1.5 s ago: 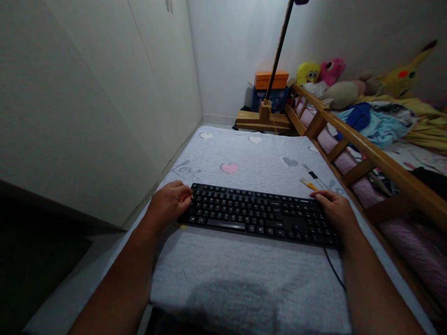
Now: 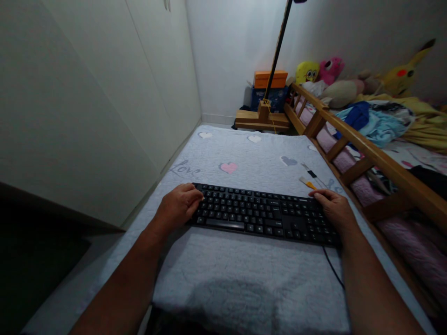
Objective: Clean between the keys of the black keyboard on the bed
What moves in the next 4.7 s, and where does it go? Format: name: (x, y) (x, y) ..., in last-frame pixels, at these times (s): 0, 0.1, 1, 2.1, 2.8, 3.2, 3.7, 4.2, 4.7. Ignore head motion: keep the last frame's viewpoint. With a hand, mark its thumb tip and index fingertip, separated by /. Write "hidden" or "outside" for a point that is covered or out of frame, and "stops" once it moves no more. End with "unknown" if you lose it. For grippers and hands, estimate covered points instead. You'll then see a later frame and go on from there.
small orange cloth: (202, 198) (198, 197) hidden hidden (190, 190) (190, 188) (192, 188) (193, 189) (195, 189)
left hand: (199, 199)/(202, 202) (196, 199)/(199, 202) (187, 192)/(189, 195) (205, 192)/(207, 195) (189, 191)/(191, 194) (188, 188)/(191, 190) (216, 194)/(217, 197) (202, 192)/(204, 195) (193, 191)/(196, 193)

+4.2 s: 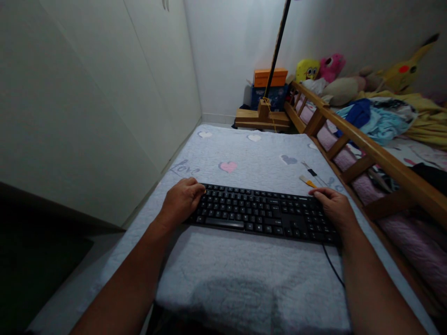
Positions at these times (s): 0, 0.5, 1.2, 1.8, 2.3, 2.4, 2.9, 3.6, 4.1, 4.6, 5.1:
small orange cloth: (194, 188) (195, 189) (190, 189) (208, 190) (203, 191) (203, 191) (198, 191) (203, 189) hidden hidden hidden
left hand: (203, 191)/(204, 194) (193, 190)/(196, 192) (188, 189)/(190, 191) (207, 191)/(209, 193) (222, 195)/(222, 198) (216, 193)/(216, 196) (196, 191)/(198, 194) (200, 190)/(202, 192) (228, 194)/(229, 198) (244, 194)/(243, 200) (247, 197)/(245, 201)

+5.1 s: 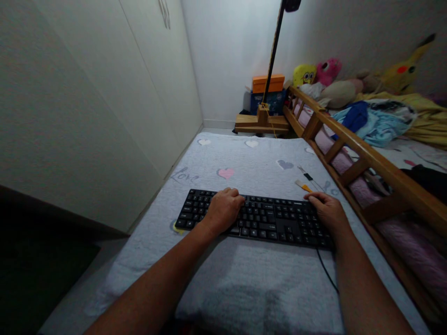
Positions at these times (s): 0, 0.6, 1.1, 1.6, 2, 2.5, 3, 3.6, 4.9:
small orange cloth: hidden hidden hidden (198, 202) (189, 201) (195, 207) (230, 227) (256, 226) (264, 232)
left hand: (242, 203)/(240, 207) (213, 199)/(215, 203) (224, 206)/(225, 209) (195, 203)/(199, 205) (187, 203)/(190, 206) (194, 209)/(196, 211) (238, 225)/(232, 226) (255, 223)/(254, 225) (270, 228)/(266, 219)
right hand: (308, 197)/(305, 198) (309, 198)/(305, 199) (309, 197)/(305, 198) (308, 197)/(305, 198) (309, 198)/(305, 199) (308, 199)/(306, 199) (276, 218)/(269, 214) (258, 225)/(259, 226) (264, 220)/(254, 223)

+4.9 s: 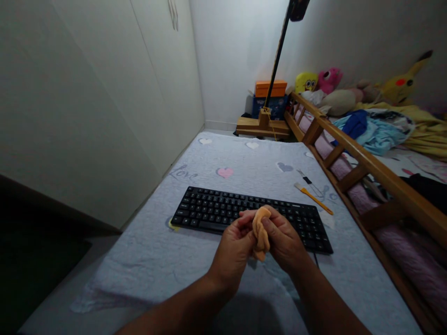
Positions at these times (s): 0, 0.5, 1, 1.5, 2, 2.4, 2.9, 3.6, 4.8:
small orange cloth: (261, 231) (267, 222) (267, 214) (266, 209) (253, 199) (229, 189) (222, 193) (229, 193) (229, 192)
left hand: (268, 226)/(264, 218) (272, 239)/(265, 218) (278, 230)/(267, 224) (199, 172)/(194, 170) (184, 174)/(182, 172) (183, 174)/(182, 172) (196, 176)/(197, 177) stops
right hand: (262, 218)/(252, 221) (265, 212)/(263, 216) (266, 209)/(265, 212) (260, 205)/(263, 208) (248, 201)/(251, 202) (229, 187)/(229, 191) (222, 193)/(221, 195) (230, 192)/(229, 196) (230, 193)/(228, 197)

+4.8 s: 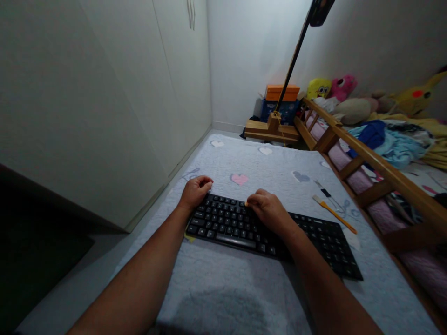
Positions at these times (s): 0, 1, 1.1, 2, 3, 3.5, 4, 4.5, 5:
small orange cloth: (247, 203) (269, 210) (272, 211) (246, 202) (219, 196) (227, 197) (245, 201) (236, 202) (243, 199)
left hand: (212, 184)/(213, 184) (213, 184)/(213, 184) (213, 184)/(214, 185) (213, 184)/(213, 185) (211, 182)/(213, 183) (212, 182)/(213, 183) (209, 178)/(211, 180) (206, 176)/(206, 178) (205, 176)/(207, 178)
right hand: (249, 203)/(246, 207) (272, 210)/(269, 216) (274, 210)/(272, 215) (246, 203)/(244, 205) (219, 194)/(218, 197) (228, 195)/(226, 200) (246, 200)/(244, 205) (238, 200)/(235, 205) (244, 199)/(241, 204)

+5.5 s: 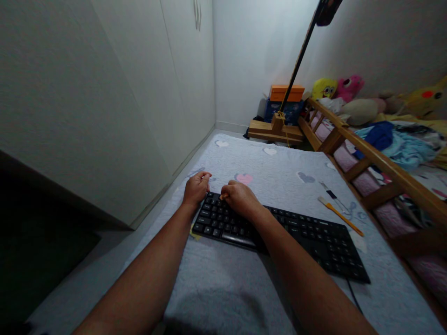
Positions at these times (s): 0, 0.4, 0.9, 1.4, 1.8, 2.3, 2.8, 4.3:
small orange cloth: (223, 196) (234, 198) (210, 191) (214, 193) (214, 193) (213, 193) (222, 196) (243, 203)
right hand: (223, 195)/(222, 199) (234, 198)/(234, 202) (211, 190)/(208, 191) (214, 192)/(213, 194) (214, 193)/(212, 194) (213, 192)/(210, 193) (222, 194)/(222, 196) (246, 202)/(242, 206)

